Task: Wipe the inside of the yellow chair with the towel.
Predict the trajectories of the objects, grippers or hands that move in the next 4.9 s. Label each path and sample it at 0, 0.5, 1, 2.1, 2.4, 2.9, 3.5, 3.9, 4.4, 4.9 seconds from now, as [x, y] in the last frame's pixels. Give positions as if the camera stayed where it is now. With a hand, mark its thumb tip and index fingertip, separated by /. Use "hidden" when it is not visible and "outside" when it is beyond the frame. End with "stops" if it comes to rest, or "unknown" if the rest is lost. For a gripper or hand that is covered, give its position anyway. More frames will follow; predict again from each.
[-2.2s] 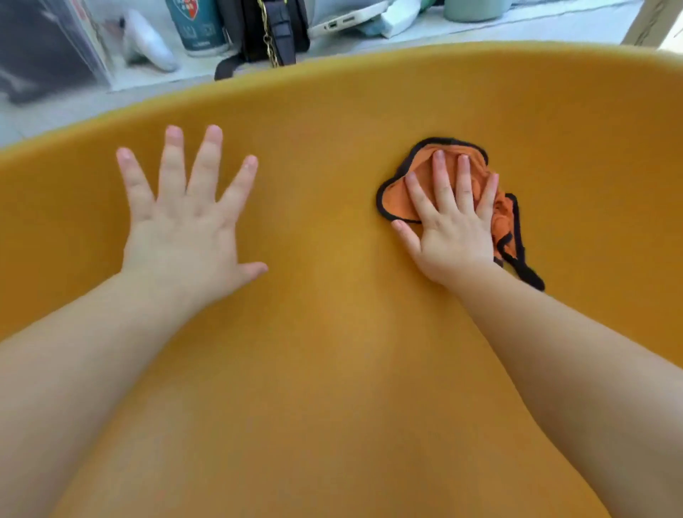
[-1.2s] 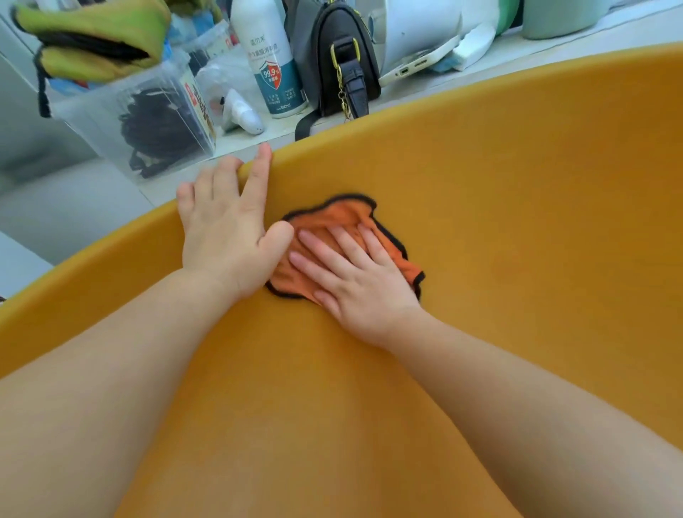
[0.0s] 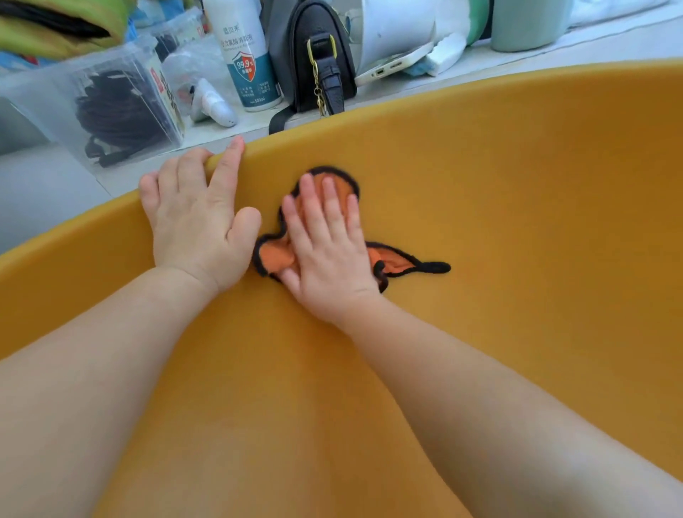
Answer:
orange towel with black trim: [331, 235] [451, 180] [439, 186] [486, 306] [408, 320] [445, 455] outside outside outside hidden
yellow plastic chair: [357, 336] [361, 343] [344, 346] [369, 374] [354, 363] [382, 332] [291, 382] [315, 416] outside outside
left hand: [242, 207]/[229, 142] [234, 193]/[233, 140] [227, 192]/[227, 141] [276, 229]/[228, 145] [272, 231]/[224, 144] [245, 236]/[221, 141] [52, 317]/[43, 237] outside unknown
right hand: [281, 266]/[290, 195] [393, 161]/[470, 114] [413, 166]/[466, 127] [443, 338]/[458, 273] [359, 332]/[391, 285] [426, 488]/[393, 439] outside/[353, 495] outside/[184, 515] outside outside

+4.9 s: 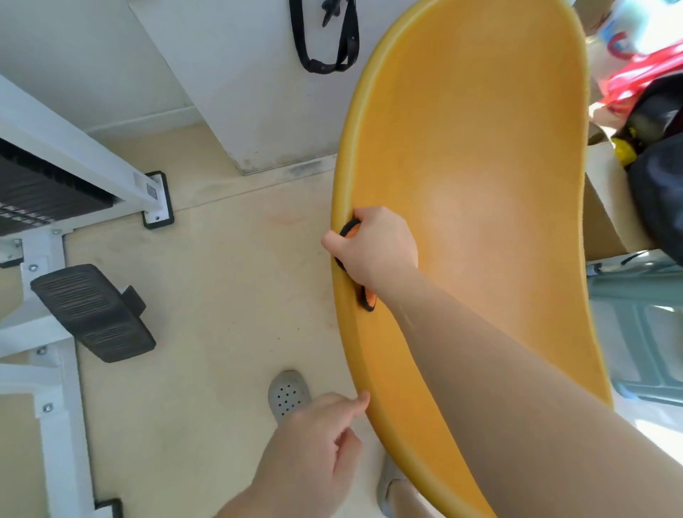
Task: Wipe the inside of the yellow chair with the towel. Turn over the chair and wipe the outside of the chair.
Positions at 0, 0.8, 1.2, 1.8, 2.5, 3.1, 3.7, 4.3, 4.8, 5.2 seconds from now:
orange towel with black trim: [363, 283] [432, 397] [434, 334] [486, 238] [657, 384] [532, 271] [533, 236] [548, 225] [556, 214] [511, 192]
yellow plastic chair: [475, 240] [476, 278] [382, 234] [328, 203] [480, 246] [472, 271] [491, 268] [499, 264] [503, 265] [532, 254]
left hand: [354, 429]/[381, 391] [314, 360]/[297, 314] [292, 376]/[253, 349] [335, 352]/[287, 328] [551, 277]/[546, 223] [587, 185]/[599, 151] [585, 180]/[600, 159] [581, 179]/[599, 158] [580, 180]/[600, 155] [583, 184]/[607, 158]
right hand: [330, 237]/[352, 245] [404, 449]/[404, 419] [421, 385]/[418, 379] [437, 300]/[433, 267] [617, 312]/[625, 320] [534, 243]/[558, 235] [544, 197]/[550, 192] [562, 203]/[582, 170] [574, 192]/[595, 156] [571, 137]/[567, 110]

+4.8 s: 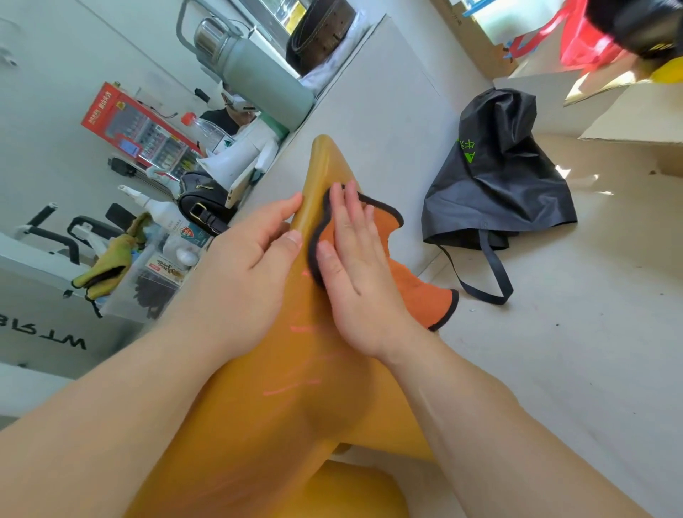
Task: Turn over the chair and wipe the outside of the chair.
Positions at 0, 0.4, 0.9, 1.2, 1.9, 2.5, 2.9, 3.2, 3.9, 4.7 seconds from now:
orange towel with black trim: [386, 265] [381, 270] [399, 249] [384, 217] [351, 185] [373, 233] [396, 229] [384, 264] [387, 267] [381, 198]
yellow plastic chair: [293, 395] [302, 357] [319, 333] [327, 305] [336, 295] [329, 286] [322, 289] [331, 289] [317, 305] [298, 339]
right hand: [325, 237]/[338, 183] [347, 184]/[356, 165] [312, 250]/[343, 187] [325, 131]/[327, 126] [315, 129]/[316, 119] [319, 129]/[327, 125] [334, 196]/[342, 171] [353, 160]/[366, 166] [357, 166]/[360, 178] [334, 151]/[345, 136]

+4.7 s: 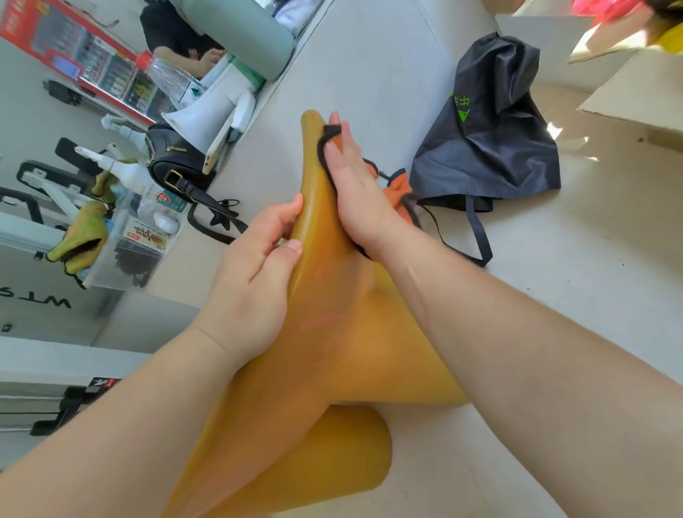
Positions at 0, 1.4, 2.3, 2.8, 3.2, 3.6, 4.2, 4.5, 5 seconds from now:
orange towel with black trim: [376, 192] [359, 286] [360, 316] [417, 387] [331, 417] [403, 380] [396, 394] [328, 443] [330, 453]
yellow plastic chair: [304, 358] [270, 443] [268, 432] [260, 468] [251, 497] [248, 494] [244, 502] [246, 499] [241, 501]
left hand: [292, 238]/[306, 195] [257, 312]/[288, 280] [257, 307]/[287, 277] [242, 317]/[271, 298] [206, 383]/[237, 359] [204, 385]/[240, 371] [207, 387]/[239, 384] [208, 385]/[237, 385] [206, 383]/[237, 378]
right hand: [328, 146]/[337, 119] [290, 275]/[318, 211] [307, 271]/[340, 214] [357, 356]/[382, 307] [238, 414]/[284, 340] [355, 341]/[374, 289] [338, 353]/[366, 293] [250, 428]/[292, 347] [247, 450]/[299, 366]

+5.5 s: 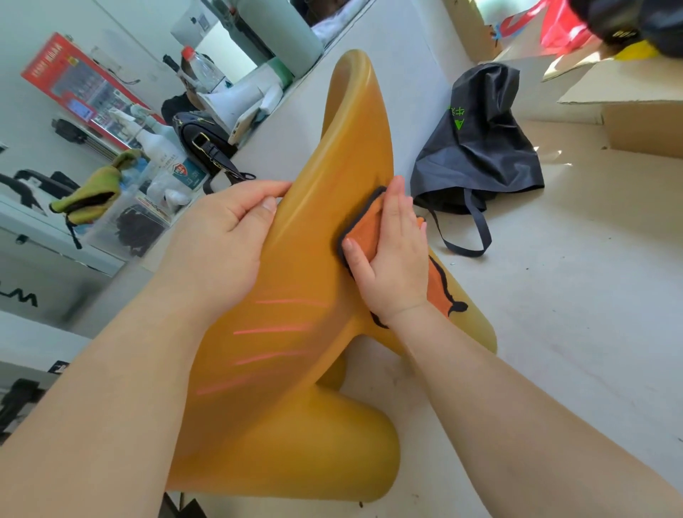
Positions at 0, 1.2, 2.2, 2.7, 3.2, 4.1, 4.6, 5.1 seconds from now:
orange towel with black trim: [395, 256] [370, 244] [361, 271] [413, 254] [334, 326] [320, 379] [367, 381] [323, 369]
yellow plastic chair: [293, 331] [284, 328] [282, 343] [290, 320] [218, 402] [220, 401] [220, 403] [212, 409]
left hand: [268, 192]/[303, 178] [272, 191]/[304, 174] [258, 207]/[285, 177] [233, 184]/[262, 177] [166, 301]/[188, 273] [114, 379]/[152, 354] [118, 383]/[163, 365] [98, 385]/[145, 348]
right hand: [343, 231]/[393, 180] [358, 160]/[394, 133] [265, 239]/[313, 172] [358, 183]/[391, 154] [268, 277]/[334, 229] [321, 328]/[359, 314] [319, 324]/[362, 297] [218, 308]/[283, 255]

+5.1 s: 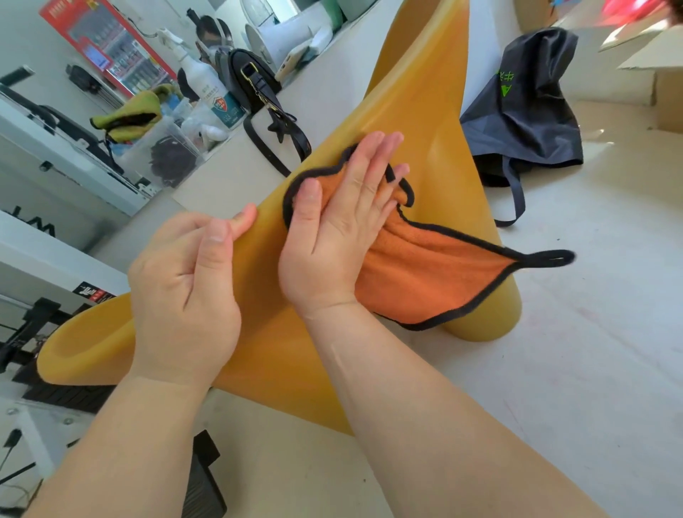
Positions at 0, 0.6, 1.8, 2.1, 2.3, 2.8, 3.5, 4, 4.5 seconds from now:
orange towel with black trim: [406, 256] [408, 256] [376, 259] [323, 310] [419, 226] [420, 300] [458, 202] [457, 263] [510, 158]
yellow plastic chair: [304, 272] [287, 289] [285, 291] [287, 299] [313, 302] [341, 281] [340, 302] [378, 262] [402, 204]
left hand: [210, 220]/[244, 205] [198, 214]/[244, 200] [209, 183]/[280, 188] [227, 177]/[291, 181] [295, 142]/[322, 185] [377, 146]/[363, 181] [302, 201]/[327, 182] [374, 103]/[377, 98] [378, 111]/[402, 86]
right hand: [315, 178]/[377, 140] [301, 175]/[373, 137] [306, 205]/[374, 174] [297, 231]/[370, 200] [397, 121]/[446, 104] [360, 233]/[415, 189] [353, 94]/[400, 29] [440, 186]/[459, 183] [460, 71]/[475, 56]

